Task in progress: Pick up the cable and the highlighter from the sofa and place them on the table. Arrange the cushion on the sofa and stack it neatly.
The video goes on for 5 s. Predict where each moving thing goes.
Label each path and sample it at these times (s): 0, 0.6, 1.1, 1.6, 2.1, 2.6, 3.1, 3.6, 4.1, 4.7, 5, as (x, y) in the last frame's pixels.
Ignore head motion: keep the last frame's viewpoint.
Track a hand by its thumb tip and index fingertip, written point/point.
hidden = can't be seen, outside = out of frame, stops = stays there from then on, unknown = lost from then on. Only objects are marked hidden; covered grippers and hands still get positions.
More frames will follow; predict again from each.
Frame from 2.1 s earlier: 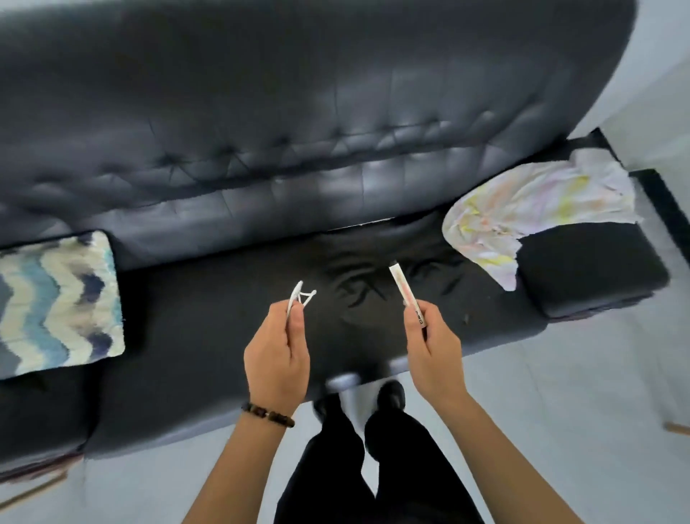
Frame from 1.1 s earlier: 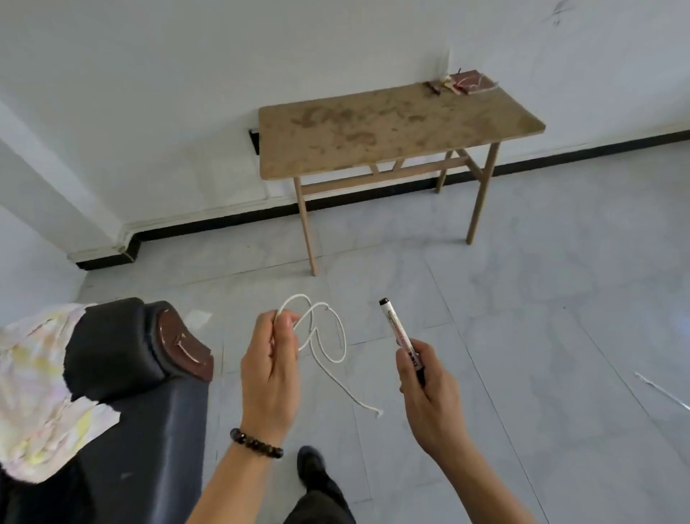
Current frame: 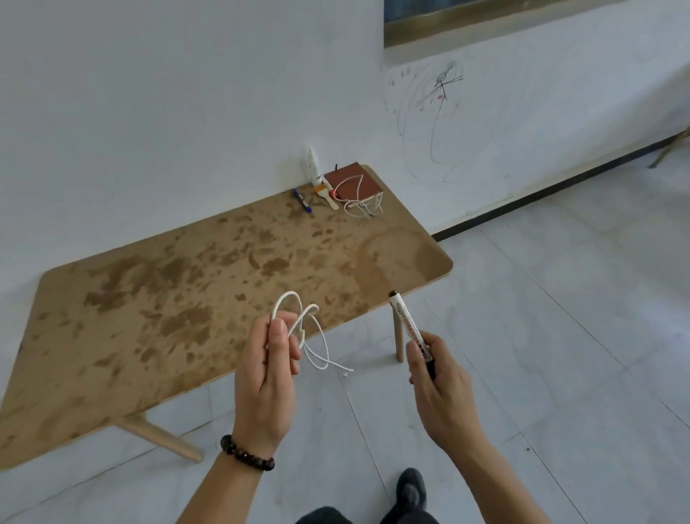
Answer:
white cable: (306, 328) (308, 149) (328, 162) (315, 212) (311, 199) (324, 215) (322, 220) (322, 220) (322, 220) hidden hidden
white marker with black cap: (412, 331) (387, 179) (374, 171) (344, 172) (328, 196) (329, 200) (329, 200) (329, 200) (329, 200) hidden hidden
left hand: (276, 324)/(301, 324) (298, 143)/(312, 142) (328, 165)/(336, 170) (338, 220)/(338, 223) (312, 196)/(302, 214) (320, 205)/(310, 206) (311, 189)/(304, 195) (326, 220)/(305, 220) (271, 446)/(221, 479) outside unknown
right hand: (412, 345)/(405, 345) (385, 174)/(379, 176) (375, 164)/(372, 166) (346, 164)/(345, 167) (333, 189)/(336, 187) (336, 182)/(333, 181) (380, 168)/(378, 165) (369, 188)/(358, 185) (282, 310)/(254, 297) outside outside

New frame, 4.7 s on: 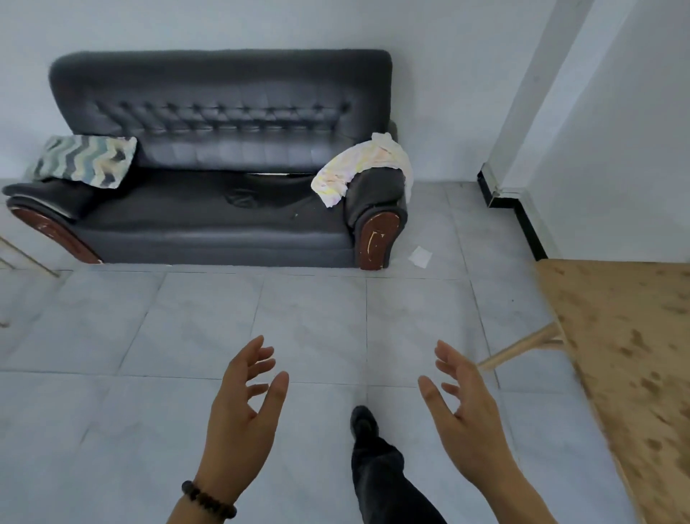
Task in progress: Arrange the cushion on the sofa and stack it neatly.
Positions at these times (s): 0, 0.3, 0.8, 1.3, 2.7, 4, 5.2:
blue and cream zigzag cushion: (84, 160) (84, 160) (84, 160) (84, 160) (89, 165) (162, 159) (177, 170)
left hand: (283, 377)/(266, 339) (202, 237)/(183, 218) (68, 219)/(50, 205) (0, 158)/outside (69, 158)/(58, 156) (120, 152)/(116, 145) (104, 132)/(104, 130)
right hand: (424, 381)/(437, 342) (320, 234)/(327, 215) (170, 188)/(175, 176) (98, 135)/(97, 125) (93, 155)/(108, 149) (161, 153)/(171, 150) (142, 137)/(152, 135)

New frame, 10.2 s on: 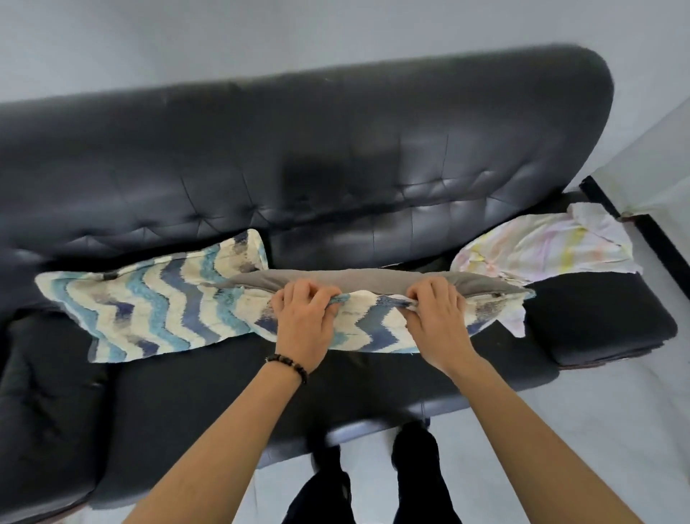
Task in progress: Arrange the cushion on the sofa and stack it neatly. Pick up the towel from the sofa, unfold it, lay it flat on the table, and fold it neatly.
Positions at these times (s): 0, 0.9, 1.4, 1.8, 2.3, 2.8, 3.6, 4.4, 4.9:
blue and cream zigzag cushion: (372, 313) (336, 267) (334, 266) (327, 273) (327, 273) (327, 273) (327, 273) (327, 273) hidden
white towel with pastel stripes: (544, 246) (544, 246) (544, 246) (544, 246) (544, 246) (544, 246) (532, 331) outside hidden
left hand: (330, 304)/(334, 295) (309, 269)/(294, 260) (309, 294)/(299, 276) (341, 328)/(333, 315) (479, 294)/(470, 278) (562, 278)/(545, 252) (524, 350)/(512, 347) outside outside
right hand: (407, 307)/(414, 303) (368, 264)/(371, 244) (364, 288)/(370, 267) (407, 305)/(414, 286) (554, 328)/(562, 314) (619, 286)/(633, 266) (561, 372)/(557, 361) outside unknown

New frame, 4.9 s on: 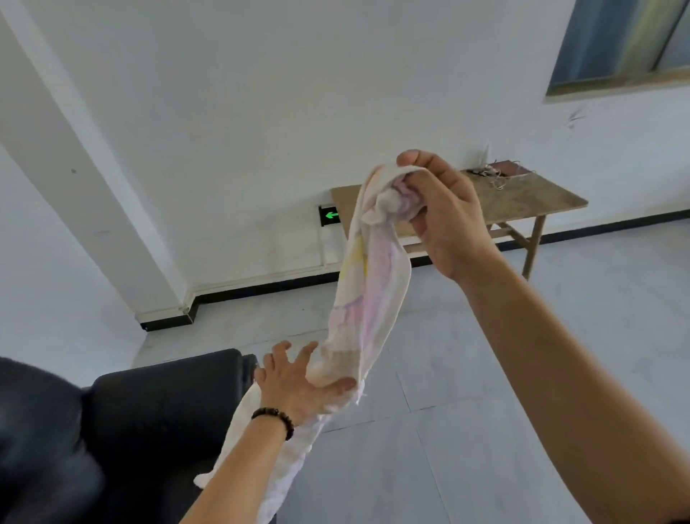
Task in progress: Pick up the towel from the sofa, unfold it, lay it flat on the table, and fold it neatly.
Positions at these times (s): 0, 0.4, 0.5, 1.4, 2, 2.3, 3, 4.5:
white towel with pastel stripes: (350, 324) (490, 303) (496, 298) (466, 206) (463, 148) (454, 113) (444, 208) (403, 103)
left hand: (352, 376)/(319, 347) (436, 262)/(441, 278) (456, 230)/(456, 249) (464, 176)/(439, 160) (426, 99)/(425, 99) (433, 38)/(431, 35) (415, 177)/(416, 178) (377, 86)/(374, 69)
right hand: (405, 180)/(397, 171) (582, 178)/(589, 162) (553, 225)/(582, 177) (489, 141)/(495, 144) (504, 90)/(503, 75) (503, 67)/(501, 55) (429, 195)/(432, 181) (461, 80)/(458, 65)

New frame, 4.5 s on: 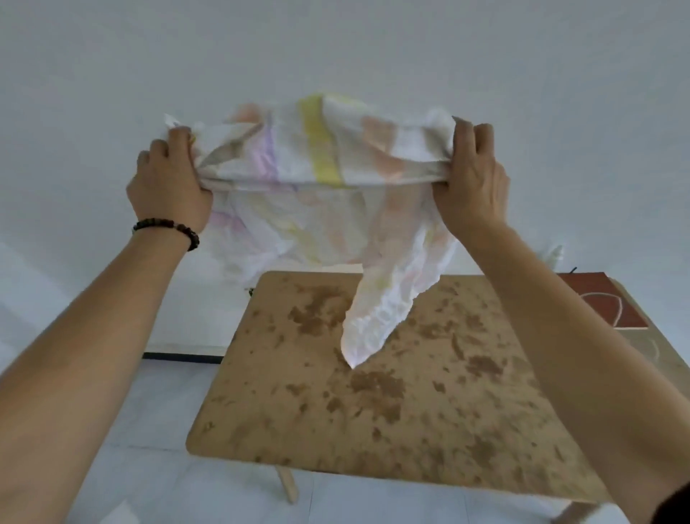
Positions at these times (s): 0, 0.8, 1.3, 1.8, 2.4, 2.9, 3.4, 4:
white towel with pastel stripes: (323, 194) (349, 304) (351, 152) (372, 193) (388, 368) (356, 368) (338, 359) (310, 359)
left hand: (192, 180)/(183, 136) (258, 290)/(255, 303) (230, 89)/(208, 84) (208, 164)/(206, 158) (227, 464)/(232, 450) (216, 475)/(225, 437) (209, 422)/(200, 428) (121, 423)/(112, 409)
right hand: (457, 174)/(453, 128) (470, 296)/(469, 305) (504, 63)/(518, 49) (529, 156)/(536, 126) (481, 461)/(480, 446) (423, 492)/(451, 462) (258, 487)/(274, 457) (246, 477)/(251, 432)

